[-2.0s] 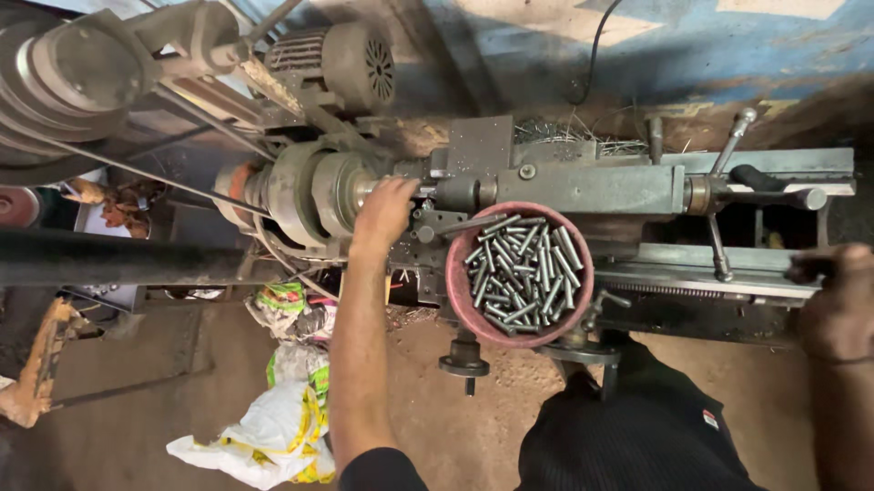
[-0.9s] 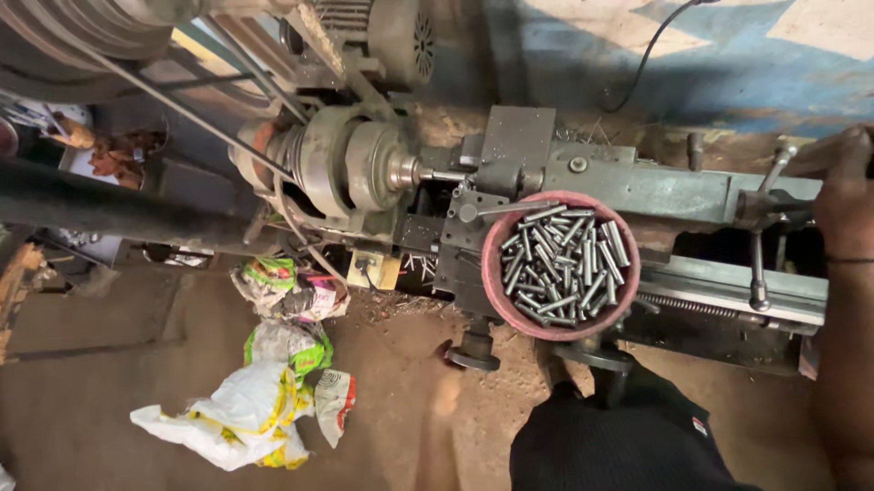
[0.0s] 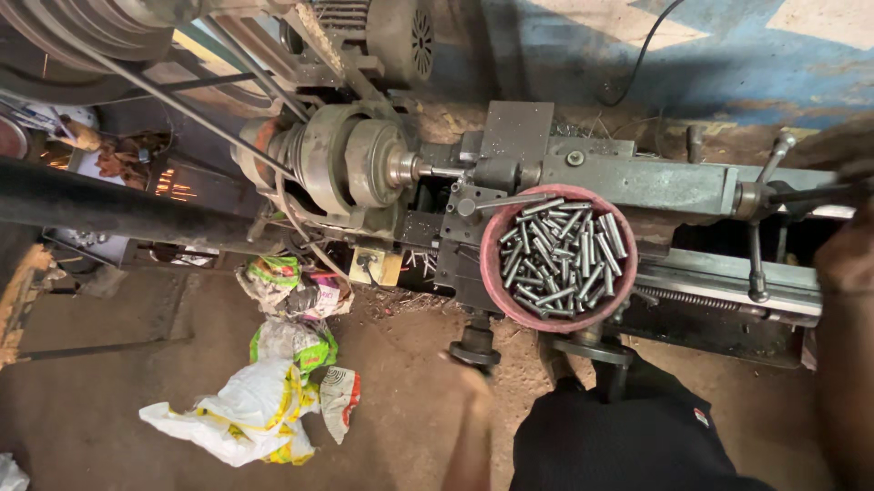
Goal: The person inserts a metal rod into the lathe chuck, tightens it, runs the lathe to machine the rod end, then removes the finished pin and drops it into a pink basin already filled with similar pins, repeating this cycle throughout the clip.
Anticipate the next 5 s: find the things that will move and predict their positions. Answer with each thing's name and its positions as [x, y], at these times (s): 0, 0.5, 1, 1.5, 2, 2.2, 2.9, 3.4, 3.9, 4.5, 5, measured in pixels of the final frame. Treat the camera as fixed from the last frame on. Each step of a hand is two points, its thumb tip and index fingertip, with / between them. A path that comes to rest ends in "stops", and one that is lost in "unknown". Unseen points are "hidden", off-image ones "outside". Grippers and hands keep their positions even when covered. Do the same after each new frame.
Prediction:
steel pin: hidden hidden hidden [433, 180] [460, 170] [460, 169] [446, 172] stops
left hand: [459, 347]/[456, 344] [428, 340]/[439, 335] [514, 262]/[505, 258] [448, 189]/[445, 174] [440, 174]/[451, 169] [441, 175]/[450, 172] [416, 278]/[409, 270] [469, 356]/[481, 369] [463, 361]/[463, 353] [452, 344]/[459, 342] [434, 337]/[445, 337]
right hand: [846, 198]/[827, 191] [758, 172]/[765, 174] [769, 189]/[781, 153] [774, 184]/[788, 157] [765, 208]/[758, 182] [758, 230]/[763, 216] [853, 139]/[857, 123] [842, 115]/[849, 107] [844, 114]/[837, 122] [827, 171]/[813, 175] [746, 204]/[763, 199]

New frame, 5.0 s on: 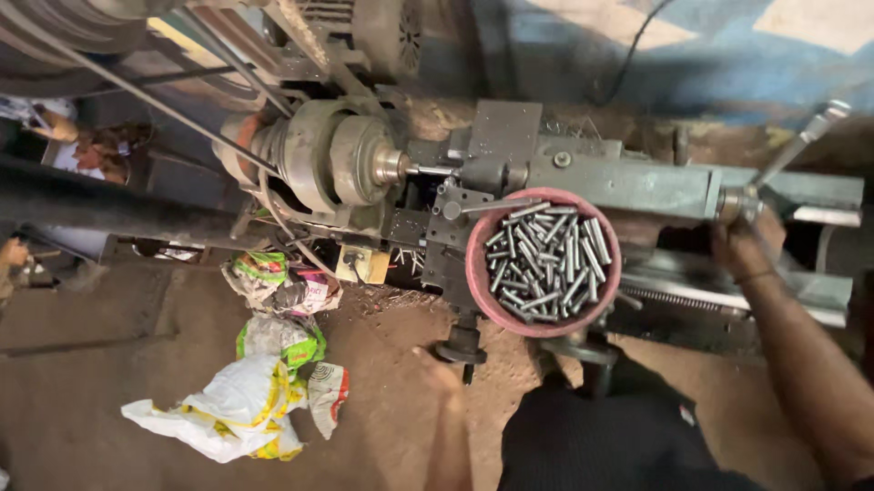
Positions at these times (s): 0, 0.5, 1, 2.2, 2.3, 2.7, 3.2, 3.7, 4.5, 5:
steel pin: hidden hidden [522, 269] [445, 170] [445, 170] [445, 169] [433, 171] stops
left hand: [420, 337]/[431, 336] [561, 288]/[539, 271] [541, 264]/[530, 264] [424, 173]/[428, 175] [423, 172]/[430, 175] [426, 174]/[430, 166] [418, 311]/[422, 309] [492, 376]/[494, 366] [458, 352]/[432, 339] [415, 342]/[431, 343]
right hand: [729, 207]/[745, 203] [753, 186]/[757, 159] [743, 179]/[747, 166] [735, 219]/[735, 192] [735, 228]/[735, 210] [832, 297]/[823, 299] [828, 121]/[842, 106] [823, 123]/[821, 123] [818, 125]/[817, 127] [722, 259]/[736, 275]

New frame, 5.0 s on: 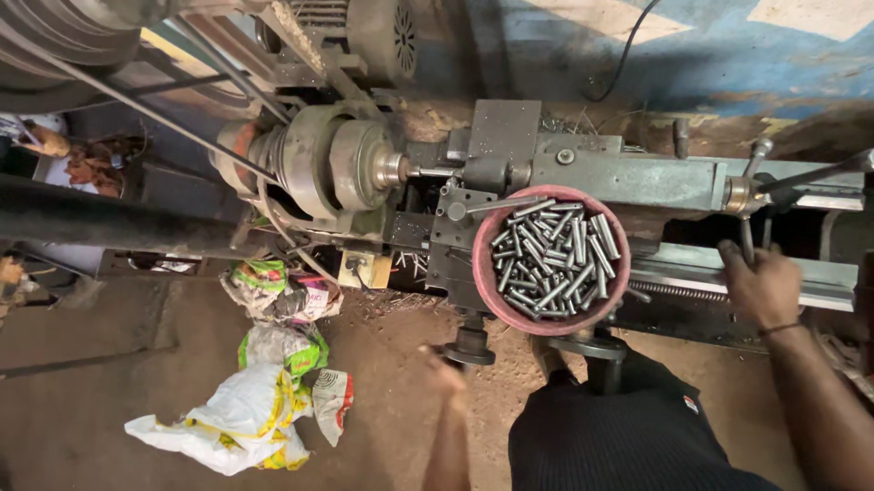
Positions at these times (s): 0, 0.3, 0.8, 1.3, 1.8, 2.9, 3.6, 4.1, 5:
steel pin: hidden hidden hidden [471, 226] [448, 169] [435, 172] stops
left hand: [422, 345]/[438, 345] [420, 336]/[420, 340] [559, 273]/[527, 256] [483, 234]/[475, 218] [428, 172]/[435, 169] [405, 287]/[398, 280] [498, 367]/[487, 361] [483, 361]/[466, 352] [452, 340]/[446, 341]
right hand: [728, 250]/[742, 265] [726, 187]/[742, 198] [763, 184]/[773, 166] [745, 171]/[741, 162] [733, 196]/[739, 171] [846, 102]/[868, 80] [824, 99]/[832, 94] [821, 103]/[827, 100] [725, 247]/[741, 273]

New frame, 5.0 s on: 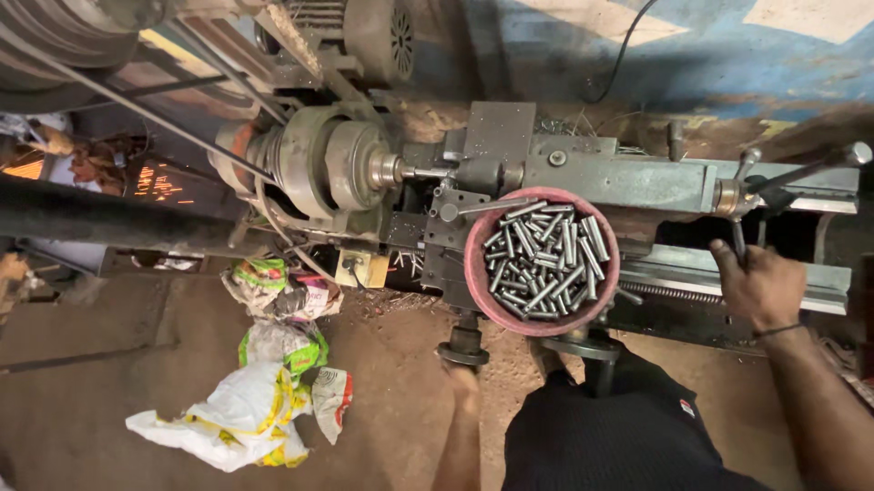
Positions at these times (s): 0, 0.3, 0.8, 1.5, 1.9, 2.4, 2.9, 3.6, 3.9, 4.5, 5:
steel pin: hidden hidden hidden [516, 260] [448, 158] [443, 169] [429, 173] stops
left hand: [447, 340]/[442, 340] [445, 326]/[427, 321] [537, 307]/[522, 300] [523, 261]/[519, 250] [440, 159]/[443, 147] [426, 175]/[431, 175] [412, 205]/[407, 187] [488, 362]/[485, 362] [445, 370]/[448, 344] [435, 347]/[458, 343] [421, 316]/[417, 315]
right hand: [718, 249]/[733, 275] [740, 150]/[771, 127] [747, 187]/[734, 163] [735, 206]/[730, 178] [728, 203]/[728, 178] [727, 229]/[728, 211] [834, 231]/[851, 210] [820, 129]/[809, 128] [820, 129]/[801, 133] [839, 128]/[803, 133] [792, 254]/[753, 274]

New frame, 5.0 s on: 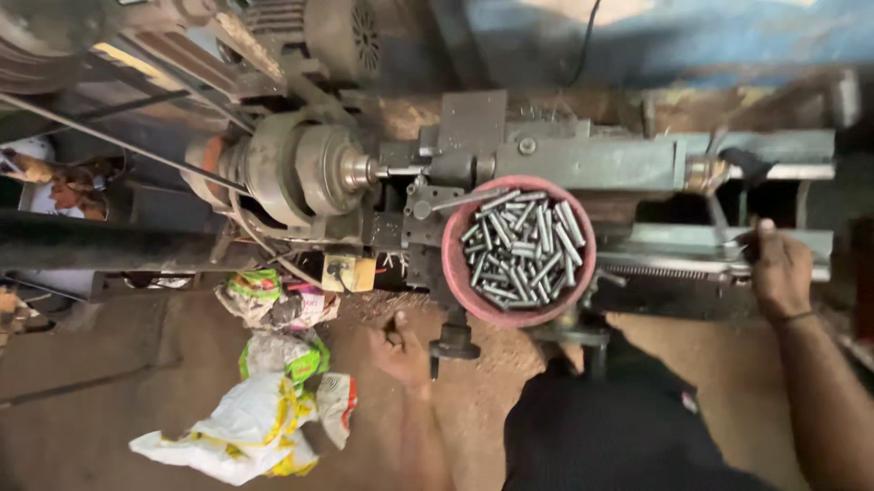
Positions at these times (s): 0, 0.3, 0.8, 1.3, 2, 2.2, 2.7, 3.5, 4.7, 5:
steel pin: hidden hidden [428, 195] [417, 167] [403, 172] [403, 172] [403, 172] [403, 172] hidden hidden
steel pin: hidden hidden hidden hidden hidden hidden hidden hidden [501, 257] [398, 151]
left hand: [408, 316]/[404, 315] [523, 255]/[505, 244] [420, 190]/[421, 184] [399, 176]/[406, 170] [393, 193]/[386, 172] [389, 278]/[382, 274] [480, 364]/[469, 354] [448, 344]/[430, 342] [513, 260]/[506, 247] [404, 165]/[402, 150]
right hand: [772, 223]/[736, 245] [749, 166]/[714, 191] [734, 178]/[705, 190] [715, 191]/[707, 188] [834, 209]/[821, 198] [806, 98]/[810, 79] [796, 85]/[785, 87] [786, 82]/[768, 94] [721, 187]/[686, 212] [717, 192]/[693, 203]

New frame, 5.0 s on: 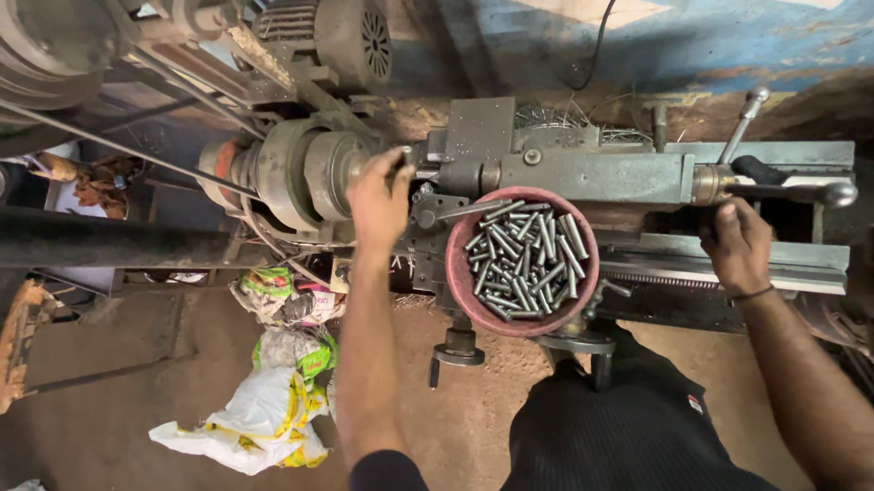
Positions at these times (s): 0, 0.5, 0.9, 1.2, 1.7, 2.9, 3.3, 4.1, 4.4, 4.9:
steel pin: [404, 160] [425, 174] [423, 174] [411, 178] [411, 178] [411, 178] hidden hidden hidden hidden
steel pin: hidden hidden hidden hidden hidden hidden hidden [408, 167] [425, 172] [426, 173]
left hand: [409, 174]/[408, 159] [404, 182]/[415, 175] [404, 181]/[413, 172] [391, 245]/[383, 233] [485, 359]/[484, 362] [411, 354]/[428, 353] [482, 273]/[465, 257] [403, 163]/[405, 153] [409, 175]/[416, 167] [403, 182]/[412, 181]
right hand: [727, 204]/[702, 214] [722, 212]/[720, 218] [838, 253]/[820, 245] [822, 159]/[809, 154] [819, 111]/[789, 119] [789, 232]/[756, 249] [738, 199]/[705, 230] [717, 209]/[701, 228] [712, 211]/[703, 213] [796, 237]/[785, 232]

